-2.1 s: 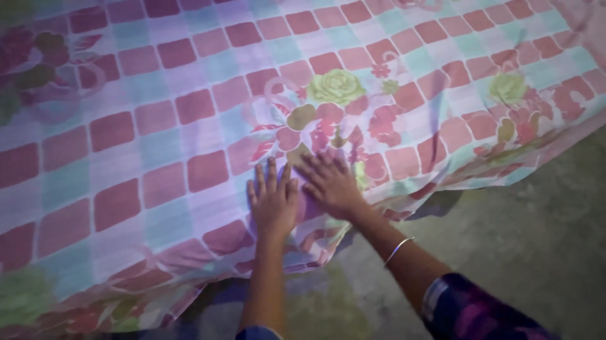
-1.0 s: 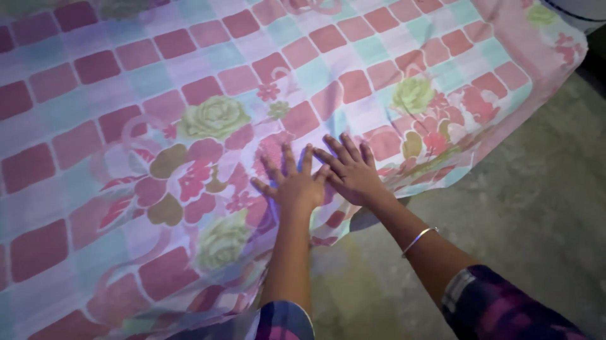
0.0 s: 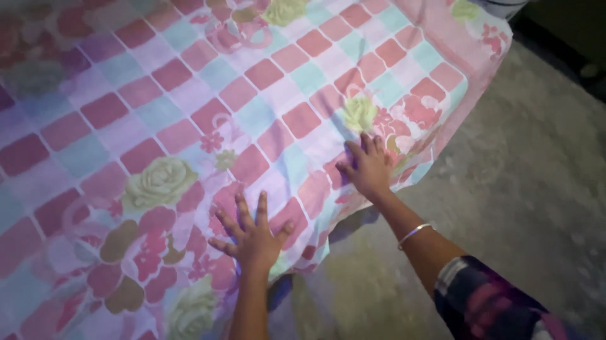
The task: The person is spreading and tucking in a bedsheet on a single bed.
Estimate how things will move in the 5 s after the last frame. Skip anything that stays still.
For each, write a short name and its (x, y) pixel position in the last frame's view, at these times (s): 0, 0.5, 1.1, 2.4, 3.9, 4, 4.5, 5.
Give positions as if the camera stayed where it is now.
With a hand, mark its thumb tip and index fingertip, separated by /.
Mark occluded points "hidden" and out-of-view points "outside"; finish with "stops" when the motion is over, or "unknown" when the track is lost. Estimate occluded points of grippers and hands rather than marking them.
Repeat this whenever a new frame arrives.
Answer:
pink checkered floral bedsheet: (204, 142) (203, 119) (257, 113) (310, 75) (368, 87) (373, 88) (382, 84) (378, 67)
left hand: (293, 225)/(262, 194) (284, 226)/(255, 197) (366, 205)/(343, 169) (394, 164)/(378, 130) (437, 123)/(419, 105) (442, 125)/(422, 103) (444, 135)/(423, 104) (448, 135)/(431, 102)
right hand: (338, 165)/(347, 144) (335, 173)/(358, 135) (348, 164)/(356, 137) (427, 114)/(432, 91) (441, 108)/(436, 86) (446, 95)/(448, 74) (462, 84)/(456, 65) (468, 86)/(464, 66)

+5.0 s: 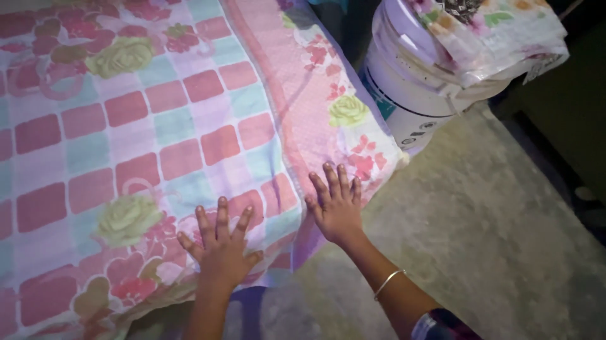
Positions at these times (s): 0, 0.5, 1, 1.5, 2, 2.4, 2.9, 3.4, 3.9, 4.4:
pink checkered floral bedsheet: (166, 151) (170, 140) (191, 141) (211, 147) (214, 157) (219, 152) (219, 154) (226, 148) (217, 116) (162, 101)
left hand: (260, 257)/(248, 208) (268, 255)/(254, 207) (307, 224)/(282, 187) (346, 213)/(326, 174) (349, 209)/(326, 173) (370, 223)/(366, 194) (365, 187)/(357, 149) (372, 208)/(375, 167) (369, 191)/(359, 150) (322, 202)/(316, 182)
right hand: (308, 199)/(313, 173) (315, 199)/(318, 172) (356, 175)/(368, 153) (370, 177)/(375, 169) (378, 200)/(374, 194) (388, 191)/(390, 181) (372, 149)/(371, 147) (380, 148)/(381, 152) (404, 154)/(411, 136) (370, 166)/(375, 150)

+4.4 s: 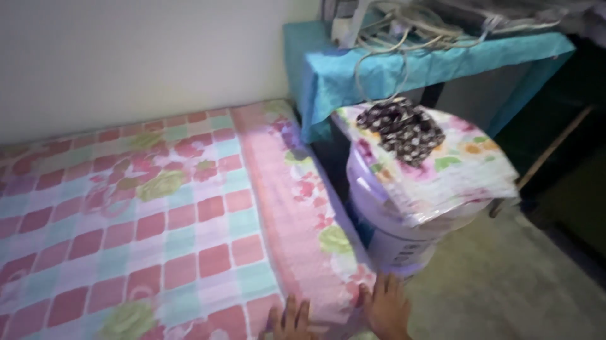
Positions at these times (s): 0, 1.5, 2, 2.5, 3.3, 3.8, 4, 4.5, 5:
pink checkered floral bedsheet: (170, 227) (54, 260) stops
left hand: (313, 327)/(305, 303) (195, 311)/(183, 288) outside/(96, 306) outside outside outside outside outside outside
right hand: (361, 288)/(368, 270) (266, 316)/(259, 280) (190, 338)/(178, 281) outside/(43, 314) outside outside outside outside outside

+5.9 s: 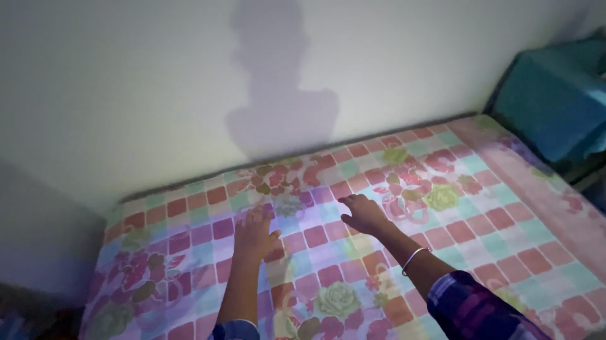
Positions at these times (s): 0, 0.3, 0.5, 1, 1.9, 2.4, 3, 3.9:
pink checkered floral bedsheet: (336, 246) (336, 246) (336, 246) (336, 246) (350, 223) (346, 216) (315, 215) (290, 215)
left hand: (278, 233)/(269, 212) (280, 225)/(275, 207) (285, 226)/(280, 209) (297, 212)/(291, 195) (283, 167)/(276, 165) (280, 173)/(279, 170) (250, 175)/(243, 171) (220, 187)/(212, 184)
right hand: (343, 218)/(340, 199) (335, 216)/(335, 205) (337, 212)/(336, 203) (333, 198)/(331, 183) (310, 160)/(312, 155) (273, 166)/(272, 157) (268, 171)/(273, 162) (270, 173)/(274, 164)

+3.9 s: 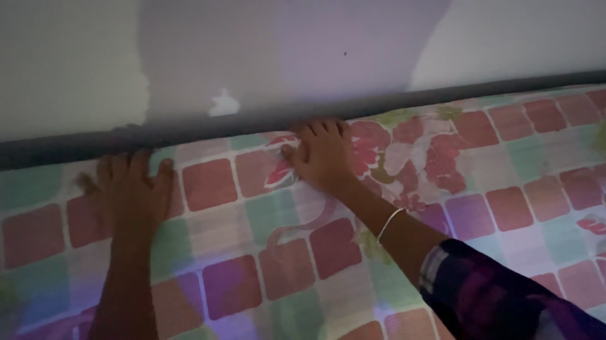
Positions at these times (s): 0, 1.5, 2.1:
pink checkered floral bedsheet: (312, 231) (278, 305) outside
left hand: (165, 164)/(145, 150) (96, 276)/(70, 243) outside
right hand: (288, 150)/(297, 128) (178, 286)/(174, 241) (174, 335)/(152, 285)

